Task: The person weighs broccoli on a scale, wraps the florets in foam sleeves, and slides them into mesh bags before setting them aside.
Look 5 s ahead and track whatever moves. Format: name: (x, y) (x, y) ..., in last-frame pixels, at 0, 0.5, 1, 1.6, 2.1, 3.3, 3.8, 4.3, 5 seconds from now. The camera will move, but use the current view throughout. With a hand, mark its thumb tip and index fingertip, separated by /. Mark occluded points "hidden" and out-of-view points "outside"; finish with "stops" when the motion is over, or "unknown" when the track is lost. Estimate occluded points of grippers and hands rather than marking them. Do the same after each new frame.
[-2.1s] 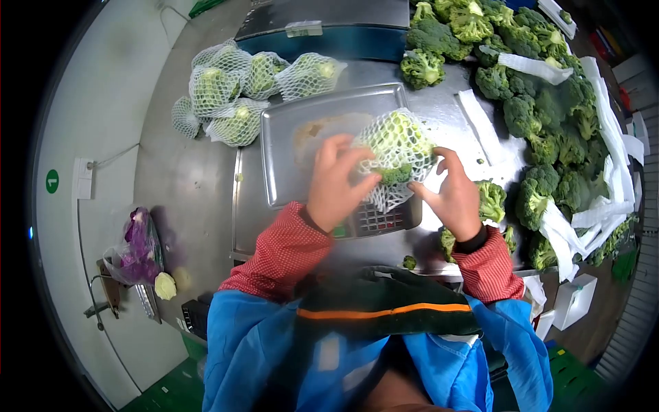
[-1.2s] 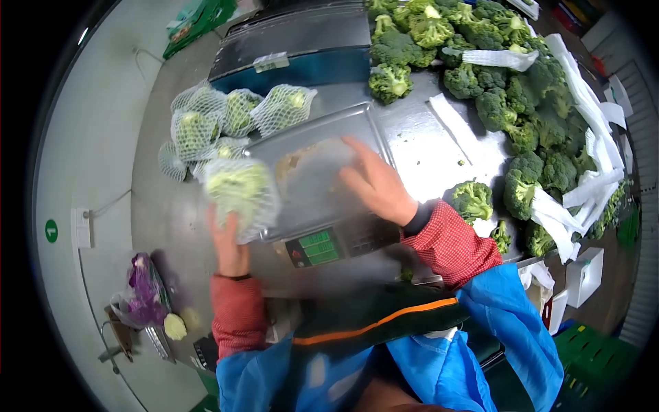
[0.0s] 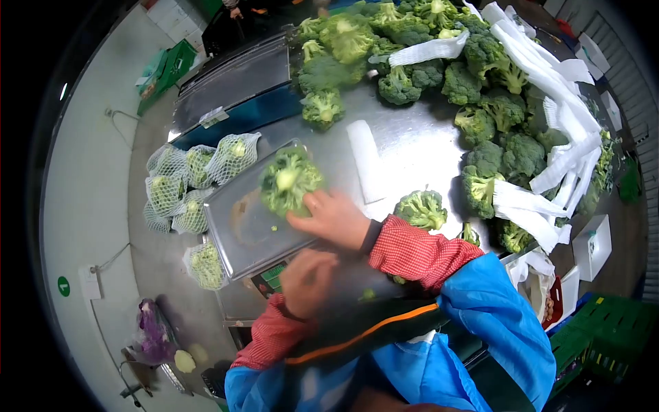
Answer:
large leafy broccoli head: (291, 182) (285, 205) (285, 205) (285, 205) (285, 205) (324, 284) (327, 273) (269, 217) (159, 250)
white foam net sleeve: (366, 161) (363, 163) (365, 303) (348, 330) (317, 310) (319, 275) (327, 275) (270, 219) (159, 250)
left hand: (326, 262)/(330, 257) (372, 275)/(375, 263) (373, 264)/(385, 257) (322, 264)/(342, 261) (292, 257)/(307, 252) (274, 262)/(295, 254) (315, 303)/(314, 283) (236, 255)/(244, 248) (156, 258)/(161, 262)
right hand: (314, 221)/(299, 209) (372, 176)/(376, 170) (370, 247)/(370, 235) (341, 254)/(340, 259) (345, 305)/(335, 298) (350, 208)/(332, 227) (347, 268)/(337, 262) (316, 204)/(320, 222) (361, 125)/(369, 96)

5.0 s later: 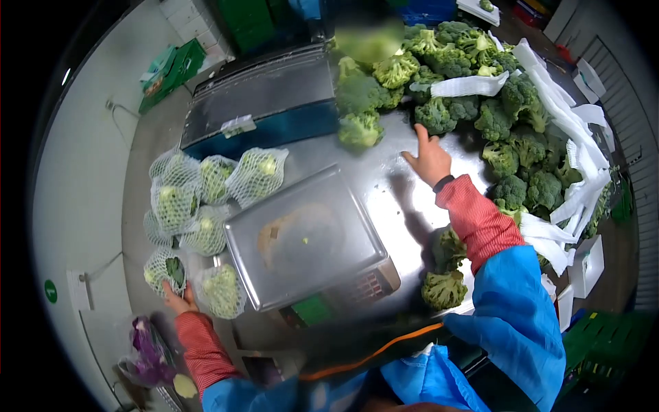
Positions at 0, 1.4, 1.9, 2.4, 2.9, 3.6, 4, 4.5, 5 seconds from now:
large leafy broccoli head: (166, 272) (180, 266) stops
white foam net sleeve: (166, 272) (180, 266) stops
broccoli head with pale stalk: hidden (424, 136) (385, 207) stops
white foam net sleeve: (470, 85) (470, 85) (458, 108) (439, 263) (414, 340) (424, 335) (434, 322) (436, 325) (469, 318)
left hand: (162, 280)/(166, 284) (310, 235)/(284, 215) (364, 270)/(364, 259) (416, 247)/(409, 228) (411, 295)/(426, 291) (397, 287)/(402, 290) (419, 320)/(425, 314) (416, 322)/(415, 305) (450, 303)/(453, 277)
right hand: (408, 154)/(419, 126) (445, 176)/(451, 167) (467, 113)/(475, 96) (438, 291)/(432, 274) (426, 289)/(430, 278) (419, 337)/(404, 324) (448, 328)/(443, 321) (476, 289)/(478, 286) (460, 295)/(464, 288)

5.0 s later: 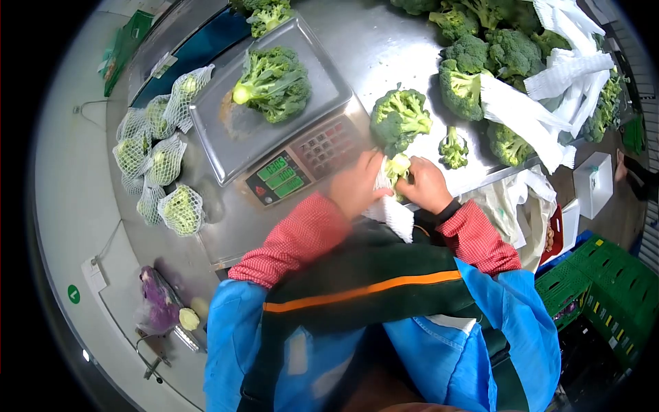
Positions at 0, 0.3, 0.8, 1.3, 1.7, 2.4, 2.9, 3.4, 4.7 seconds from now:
white foam net sleeve: (392, 208) (379, 211) (377, 209) (316, 225) (300, 214) (320, 203) (375, 215) (402, 177) (402, 181)
small broccoli floret: hidden hidden (405, 155) (272, 72) (245, 61) (340, 50) (451, 135) hidden hidden
partial broccoli head: (401, 117) (401, 117) (401, 117) (401, 117) (401, 117) (401, 117) (401, 117) (401, 118) (424, 119)
left hand: (386, 189)/(382, 155) (381, 192)/(379, 160) (377, 192)/(369, 151) (315, 203)/(306, 182) (306, 195)/(299, 175) (317, 193)/(313, 173) (358, 194)/(359, 172) (379, 148)/(383, 112) (406, 129)/(412, 102)
right hand: (401, 179)/(408, 172) (394, 189)/(400, 195) (402, 159)/(395, 161) (283, 81)/(270, 60) (265, 64)/(243, 52) (351, 43)/(341, 39) (452, 140)/(455, 126) (410, 133)/(413, 124) (470, 102)/(463, 93)

